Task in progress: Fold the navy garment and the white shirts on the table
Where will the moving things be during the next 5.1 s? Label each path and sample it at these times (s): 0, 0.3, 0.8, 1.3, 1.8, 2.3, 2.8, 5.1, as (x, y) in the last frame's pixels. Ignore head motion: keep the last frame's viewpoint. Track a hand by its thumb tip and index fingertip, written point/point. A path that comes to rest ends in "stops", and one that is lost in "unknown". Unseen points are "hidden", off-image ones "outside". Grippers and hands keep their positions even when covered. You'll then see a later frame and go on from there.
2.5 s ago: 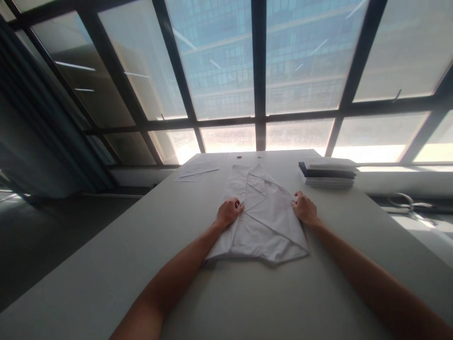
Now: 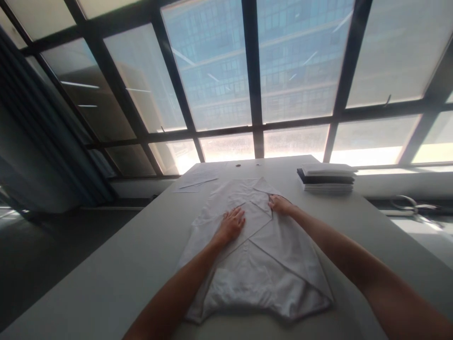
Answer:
left hand: (244, 218)/(245, 211) (244, 219)/(245, 211) (245, 219)/(246, 211) (231, 214)/(230, 205) (237, 211)/(237, 202) (245, 215)/(244, 211) unknown
right hand: (268, 203)/(268, 200) (280, 193)/(283, 187) (260, 222)/(260, 210) (272, 222)/(269, 211) (265, 225)/(262, 208) (259, 237)/(250, 231) (262, 233)/(256, 224) (399, 214)/(411, 217)

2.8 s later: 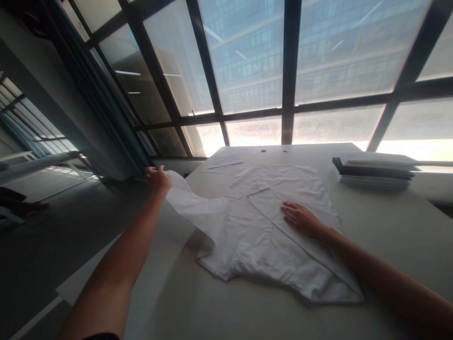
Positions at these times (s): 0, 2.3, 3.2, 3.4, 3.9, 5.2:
white long-sleeved shirt: hidden (271, 206) (275, 207) (276, 208) (279, 205) (282, 208)
right hand: (285, 218)/(279, 209) outside (352, 222)/(356, 211) (360, 219)/(361, 207) (332, 217)/(325, 211) (291, 240)/(284, 227)

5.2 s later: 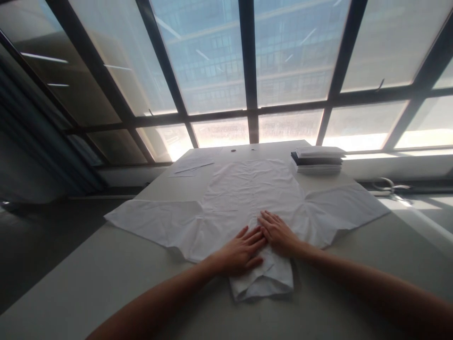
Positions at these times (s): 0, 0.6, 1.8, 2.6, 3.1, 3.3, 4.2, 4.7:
left hand: (263, 264)/(271, 238) (250, 221)/(253, 211) (244, 223)/(247, 210) (248, 226)/(250, 213) (230, 229)/(230, 215) (218, 229)/(216, 215) (258, 203)/(256, 193) (256, 207)/(256, 193)
right hand: (263, 228)/(257, 218) (253, 215)/(251, 203) (269, 216)/(268, 202) (290, 224)/(288, 210) (291, 224)/(287, 212) (291, 225)/(287, 212) (290, 225)/(287, 212) (247, 199)/(248, 191)

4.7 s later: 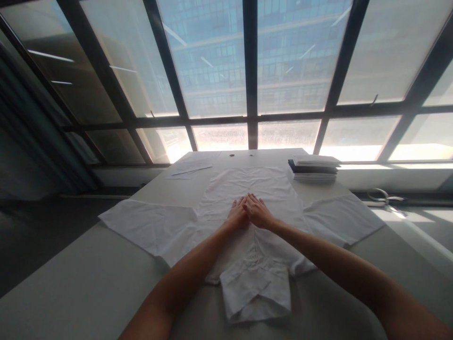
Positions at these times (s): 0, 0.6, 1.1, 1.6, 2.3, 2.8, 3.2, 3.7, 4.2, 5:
white long-sleeved shirt: (251, 209) (253, 209) (253, 209) (251, 211) (251, 212) (251, 226) (250, 227) (251, 227) (251, 227) (254, 236)
left hand: (252, 213)/(253, 199) (250, 209)/(250, 200) (257, 213)/(259, 202) (218, 196)/(215, 191) (247, 201)/(246, 193) (247, 212)/(246, 202) (249, 202)/(248, 194) (217, 193)/(214, 188) (247, 198)/(246, 190) (227, 186)/(224, 182)
right hand: (243, 205)/(244, 197) (269, 194)/(273, 188) (280, 191)/(285, 185) (280, 192)/(285, 186) (258, 198)/(259, 189) (259, 209)/(260, 199) (253, 199)/(254, 191) (277, 191)/(280, 185) (258, 192)/(256, 184) (256, 201)/(256, 192)

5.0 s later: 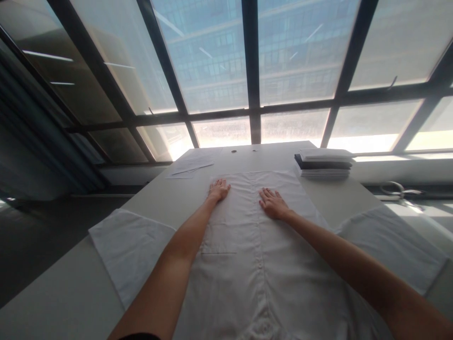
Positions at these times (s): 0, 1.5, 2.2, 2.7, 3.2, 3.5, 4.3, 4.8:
left hand: (229, 184)/(226, 180) (251, 195)/(251, 187) (240, 185)/(240, 179) (239, 185)/(239, 179) (250, 183)/(249, 177) (227, 177)/(224, 173) (226, 188)/(224, 182) (223, 247)/(227, 228)
right hand: (260, 201)/(260, 191) (278, 180)/(278, 174) (261, 183)/(260, 177) (276, 178)/(278, 173) (280, 177)/(282, 172) (280, 177)/(281, 173) (278, 179)/(278, 174) (287, 240)/(281, 221)

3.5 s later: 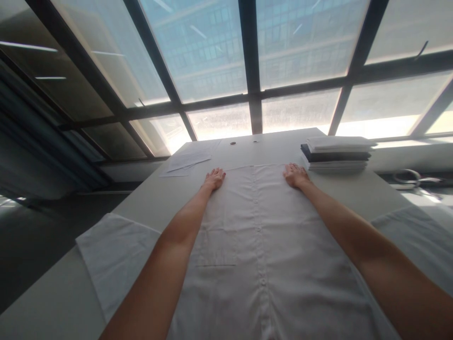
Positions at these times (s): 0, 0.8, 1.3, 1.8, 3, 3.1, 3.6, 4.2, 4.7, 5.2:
white long-sleeved shirt: (259, 242) (260, 240) (260, 242) (258, 219) (256, 201) stops
left hand: (226, 173)/(223, 169) (224, 187)/(222, 179) (223, 256)/(226, 233) (223, 234)/(227, 218) (220, 196)/(216, 189) (219, 196)/(216, 189) (220, 197)/(218, 190) (257, 215)/(258, 202) stops
right hand: (285, 171)/(286, 166) (282, 175)/(282, 168) (295, 247)/(288, 224) (293, 228)/(287, 210) (294, 189)/(295, 179) (294, 189)/(296, 179) (294, 189)/(296, 181) (271, 206)/(270, 193) (299, 193)/(296, 184) (402, 212)/(416, 207)

